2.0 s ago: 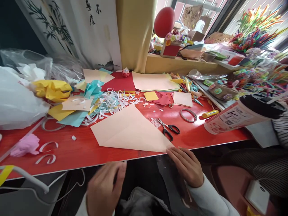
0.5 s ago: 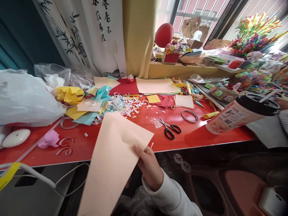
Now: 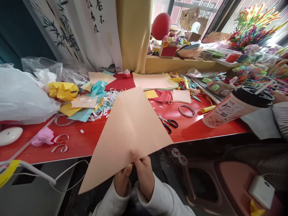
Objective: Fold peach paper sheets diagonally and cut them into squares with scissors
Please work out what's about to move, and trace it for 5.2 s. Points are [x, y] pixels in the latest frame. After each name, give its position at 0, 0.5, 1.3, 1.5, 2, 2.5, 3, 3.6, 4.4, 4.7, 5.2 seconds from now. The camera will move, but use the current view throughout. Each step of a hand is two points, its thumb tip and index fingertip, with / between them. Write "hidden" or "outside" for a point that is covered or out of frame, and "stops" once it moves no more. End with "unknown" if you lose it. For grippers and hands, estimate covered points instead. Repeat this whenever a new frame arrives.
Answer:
large peach paper sheet: [128, 132] [125, 146] [128, 141] [129, 141] [129, 142] [131, 145] stops
black-handled scissors: [167, 123] [167, 123] [175, 165] [167, 181] [159, 180] [159, 178] [159, 176] [156, 175] stops
left hand: [128, 165]/[129, 152] [126, 157]/[123, 150] [139, 152]/[141, 154] [141, 153]/[143, 156] [141, 156]/[145, 166] [141, 158]/[148, 164] [145, 156]/[150, 162] [147, 158]/[149, 167] stops
right hand: [132, 149]/[126, 153] [168, 130]/[168, 127] [175, 174]/[165, 158] [183, 206]/[156, 178] [158, 194]/[147, 180] [159, 186]/[147, 177] [158, 186]/[149, 177] [154, 183]/[148, 180] [152, 181]/[149, 181] [150, 179]/[146, 178] [149, 182]/[146, 176]

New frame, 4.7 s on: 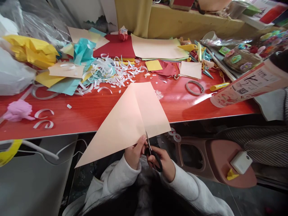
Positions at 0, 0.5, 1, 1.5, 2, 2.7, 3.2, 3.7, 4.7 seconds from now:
large peach paper sheet: [128, 121] [128, 123] [129, 125] [131, 127] [132, 128] [133, 129] [134, 132] [134, 135] [135, 139]
black-handled scissors: [152, 151] [153, 152] [153, 151] [154, 150] [156, 149] [156, 148] [158, 145] [158, 145] [159, 142]
left hand: [144, 135]/[146, 144] [144, 137]/[146, 147] [147, 139]/[149, 150] [149, 142]/[150, 152] [151, 143]/[154, 155] [152, 145]/[155, 156] [154, 147]/[160, 163] [156, 147]/[158, 162] [160, 151]/[159, 164]
right hand: [147, 157]/[143, 155] [147, 159]/[144, 153] [147, 158]/[145, 154] [147, 156]/[150, 156] [148, 154]/[154, 157] [149, 151]/[152, 155] [150, 151]/[156, 156] [151, 150]/[155, 154] [151, 148]/[151, 148]

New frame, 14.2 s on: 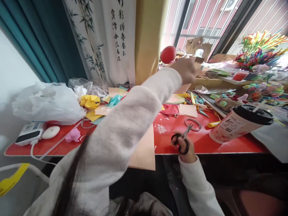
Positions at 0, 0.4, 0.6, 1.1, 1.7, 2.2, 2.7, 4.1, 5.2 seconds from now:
large peach paper sheet: [143, 153] [143, 153] [143, 153] [143, 153] [143, 153] [138, 150] [137, 132] [154, 154] [165, 153]
black-handled scissors: [183, 138] [164, 144] [163, 141] [167, 137] [210, 157] [212, 149] [201, 143] [196, 133] [196, 133]
peach paper strip: [198, 61] [135, 70] [130, 77] [120, 91] stops
left hand: [189, 78]/[188, 82] [122, 69]/[126, 67] unknown
right hand: [179, 136]/[175, 133] [157, 146]/[159, 132] [158, 147]/[158, 132] [160, 140]/[163, 130] [200, 152]/[206, 147] [208, 151]/[222, 144] [195, 145]/[198, 134] [149, 137]/[151, 125] unknown

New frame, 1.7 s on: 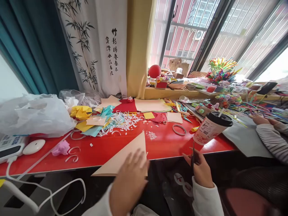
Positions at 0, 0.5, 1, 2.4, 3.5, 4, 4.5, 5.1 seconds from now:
large peach paper sheet: [126, 157] [130, 158] [129, 140] [147, 161] [156, 159] stops
black-handled scissors: [194, 157] [195, 150] [184, 145] [182, 138] stops
left hand: [149, 177]/[151, 161] [112, 167]/[120, 155] [116, 148]/[113, 139] [144, 181]/[149, 166] [136, 132]/[136, 134] [119, 119]/[120, 120] [118, 117]/[116, 119] [117, 116]/[118, 115]
right hand: [185, 154]/[190, 149] [192, 153]/[202, 145] [180, 147]/[181, 137] [140, 144]/[143, 132] unknown

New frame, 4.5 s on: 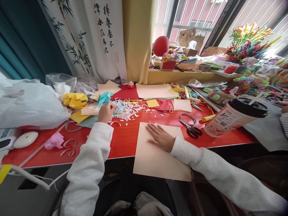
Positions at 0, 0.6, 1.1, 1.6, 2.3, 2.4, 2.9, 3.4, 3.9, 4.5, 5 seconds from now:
large peach paper sheet: [160, 151] [160, 151] [160, 151] [148, 147] [146, 149] [146, 149] [146, 149] [146, 149] [152, 134] [152, 128] [155, 122]
left hand: [116, 105]/[114, 108] [115, 104]/[117, 103] [112, 102]/[114, 100] [123, 159]/[135, 151] [135, 142]/[138, 138] [147, 138]/[149, 132] [125, 112]/[125, 112] [114, 124]/[121, 124] [128, 140]/[128, 142] [136, 127]/[133, 129] [130, 138]/[133, 141]

